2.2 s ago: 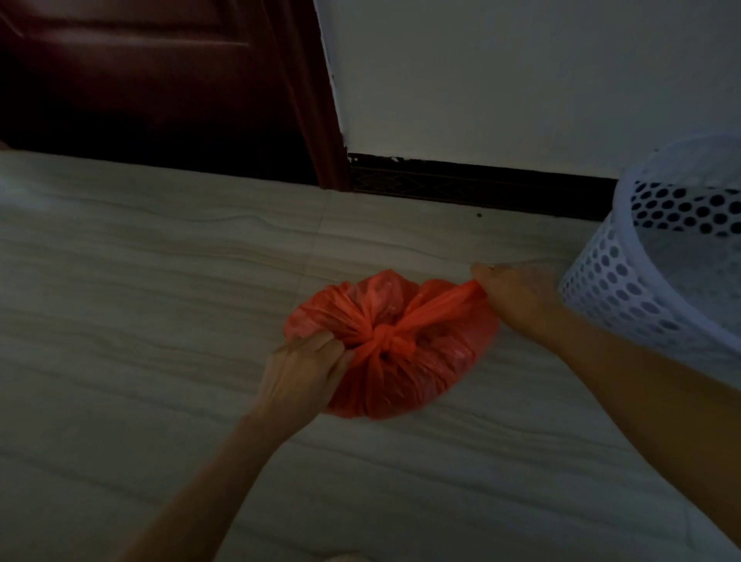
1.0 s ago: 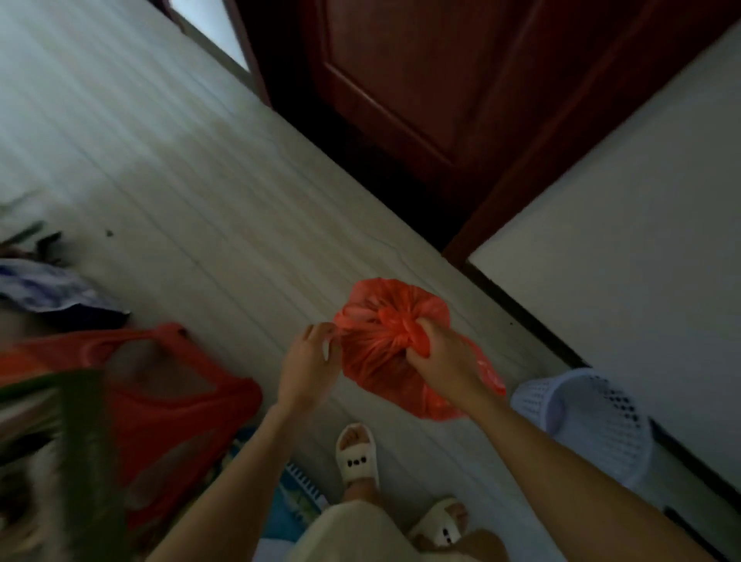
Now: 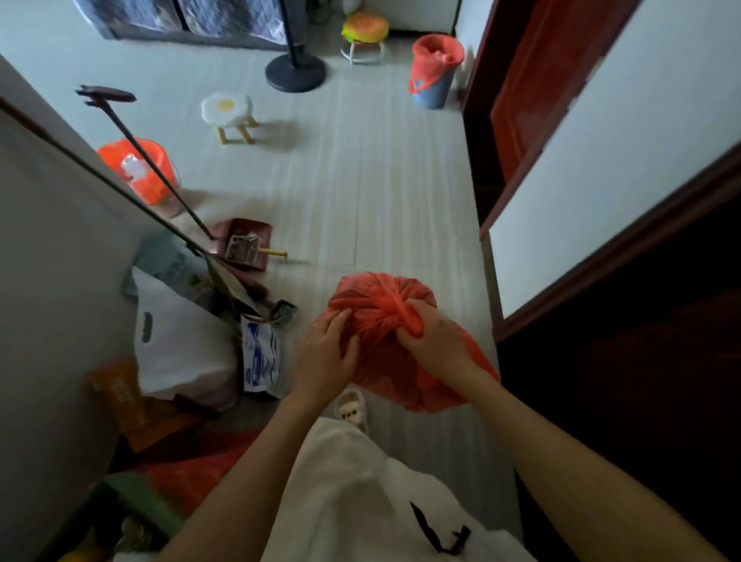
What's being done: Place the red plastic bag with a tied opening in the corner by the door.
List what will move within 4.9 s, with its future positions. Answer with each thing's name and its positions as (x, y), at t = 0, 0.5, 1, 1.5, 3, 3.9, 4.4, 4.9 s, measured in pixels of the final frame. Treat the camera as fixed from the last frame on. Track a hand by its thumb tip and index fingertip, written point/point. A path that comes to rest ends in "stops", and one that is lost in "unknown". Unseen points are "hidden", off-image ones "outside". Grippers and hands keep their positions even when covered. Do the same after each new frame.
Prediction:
red plastic trash bag: (394, 340) (347, 179) (292, 84) (186, 50) outside outside outside outside
left hand: (354, 337)/(347, 309) (296, 108)/(290, 96) (239, 6)/outside outside outside outside outside outside
right hand: (396, 328)/(401, 309) (324, 95)/(328, 87) outside outside outside outside outside outside

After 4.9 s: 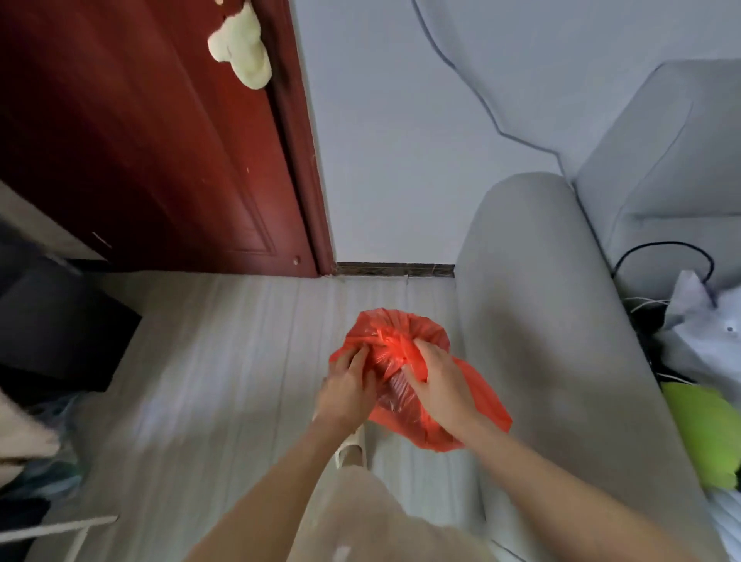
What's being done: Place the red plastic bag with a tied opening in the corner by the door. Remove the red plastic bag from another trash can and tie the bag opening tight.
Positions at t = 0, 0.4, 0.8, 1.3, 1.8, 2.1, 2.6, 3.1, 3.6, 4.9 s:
red plastic trash bag: (403, 378) (403, 312) (409, 296) (413, 295) (414, 289) (414, 289) (414, 289) hidden hidden hidden
left hand: (366, 368)/(361, 341) (387, 272)/(382, 258) (400, 286)/(396, 271) (399, 287)/(398, 277) (432, 262)/(435, 254) (479, 330)/(489, 319) outside unknown
right hand: (402, 364)/(411, 342) (408, 262)/(411, 256) (415, 276)/(412, 266) (415, 279)/(421, 264) (441, 280)/(437, 284) (500, 363)/(495, 360) outside unknown

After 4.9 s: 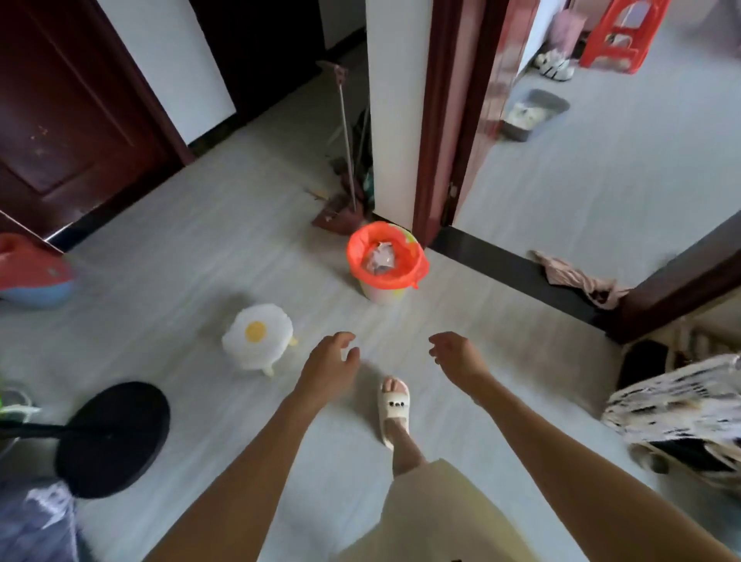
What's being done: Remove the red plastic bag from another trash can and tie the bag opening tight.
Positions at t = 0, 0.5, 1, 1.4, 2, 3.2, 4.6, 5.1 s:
red plastic trash bag: (386, 256) (386, 256) (386, 256) (382, 259) (388, 253) (362, 239) (382, 252) (377, 245)
left hand: (354, 349)/(352, 338) (338, 181)/(339, 181) (369, 193)/(371, 192) (375, 226)/(377, 222) (377, 223)/(378, 222) (367, 205)/(374, 200) (373, 205)/(378, 199) (373, 234)/(366, 237)
right hand: (440, 349)/(428, 343) (409, 209)/(408, 209) (409, 247)/(415, 252) (410, 273)/(417, 272) (409, 275)/(408, 277) (395, 236)/(385, 236) (390, 233)/(403, 223) (401, 231)/(399, 222)

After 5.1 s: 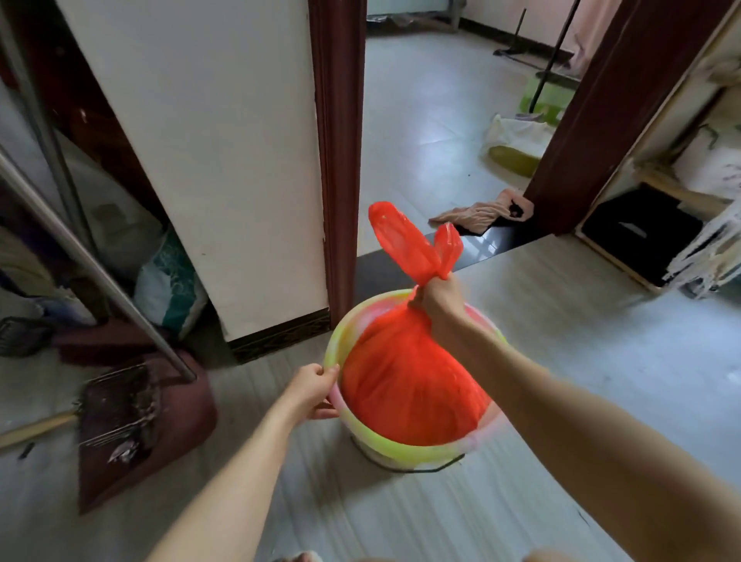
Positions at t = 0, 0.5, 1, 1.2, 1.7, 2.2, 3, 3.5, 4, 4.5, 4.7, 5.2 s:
red plastic trash bag: (415, 371) (504, 308) outside outside (727, 547) (703, 536) (695, 534) (697, 542) (692, 547) (705, 560) (702, 557) (684, 560)
left hand: (336, 364)/(334, 383) (345, 302)/(350, 321) outside/(676, 332) (725, 504)/(661, 400) (726, 498)/(705, 456) (682, 445)/(679, 441) (679, 447)/(682, 446) (711, 472)/(717, 464) (690, 457)/(718, 474) (683, 448)/(710, 478) (682, 444)/(713, 488) (695, 454)/(702, 481)
right hand: (430, 292)/(417, 281) (609, 181)/(604, 144) outside outside outside outside outside outside (720, 510)/(717, 490) outside/(718, 499) outside outside/(737, 503)

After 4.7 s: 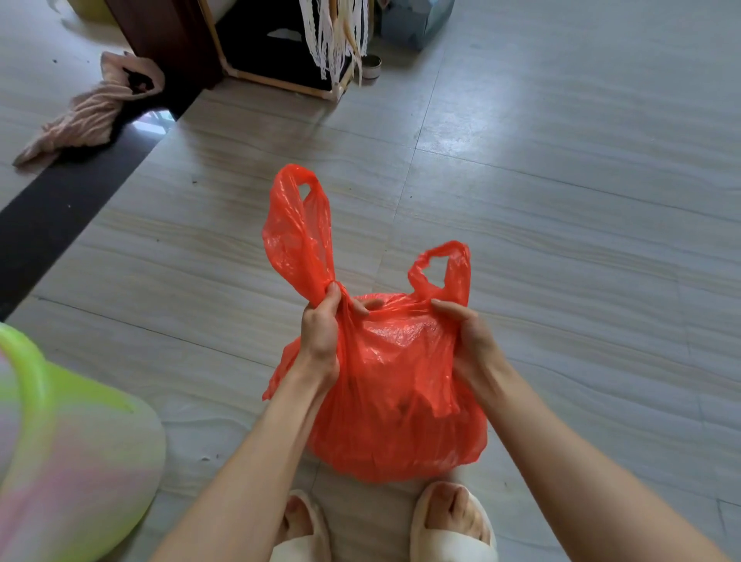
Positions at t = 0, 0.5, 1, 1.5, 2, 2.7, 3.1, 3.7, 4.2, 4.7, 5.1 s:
red plastic trash bag: (391, 389) (390, 396) (385, 398) (384, 396) (387, 399) (389, 401) (391, 410) (396, 411) (396, 417) (397, 412) (394, 418)
left hand: (337, 280)/(364, 316) (352, 282)/(359, 313) (356, 289)/(369, 316) (336, 286)/(365, 298) (352, 291)/(352, 277) (330, 286)/(369, 300) (354, 285)/(357, 302) (369, 315)/(374, 311) (387, 343)/(395, 310) (361, 330)/(371, 293) (378, 333)/(379, 305)
right hand: (423, 300)/(408, 298) (424, 292)/(420, 289) (411, 298)/(401, 299) (392, 312)/(389, 301) (403, 306)/(399, 307) (424, 303)/(413, 306) (423, 305)/(415, 307) (423, 294)/(419, 279) (417, 320)/(408, 296) (422, 333)/(407, 338) (406, 332)/(394, 310)

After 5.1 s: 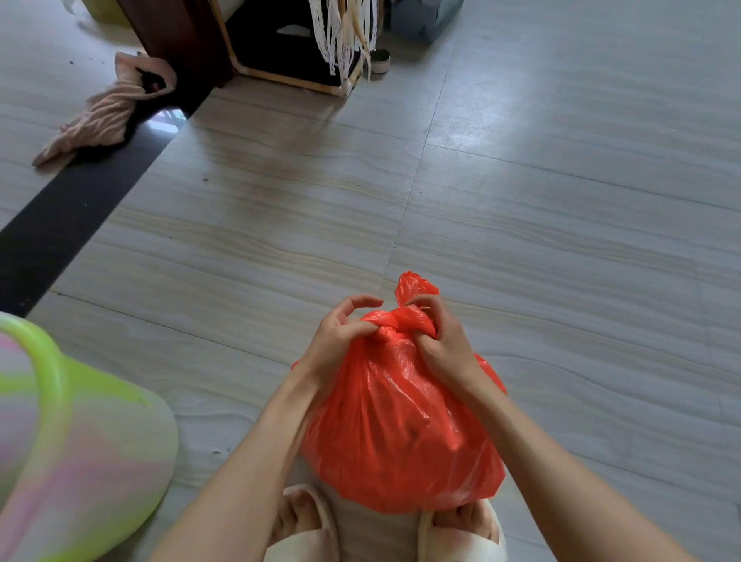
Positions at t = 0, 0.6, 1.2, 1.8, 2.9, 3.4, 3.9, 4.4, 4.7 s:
red plastic trash bag: (401, 415) (400, 416) (400, 415) (400, 415) (382, 410) (388, 420) (388, 431) (383, 439) (385, 445)
left hand: (385, 329)/(385, 302) (389, 339)/(385, 304) (372, 315)/(375, 298) (320, 305)/(319, 317) (266, 320)/(278, 338) (304, 329)/(310, 299) (375, 359)/(349, 291) (371, 330)/(366, 315) (362, 332)/(358, 332)
right hand: (413, 330)/(401, 307) (401, 345)/(389, 308) (404, 314)/(394, 309) (432, 318)/(421, 306) (431, 326)/(425, 319) (407, 336)/(403, 328) (382, 381)/(389, 385) (386, 384)/(385, 375) (403, 357)/(409, 375)

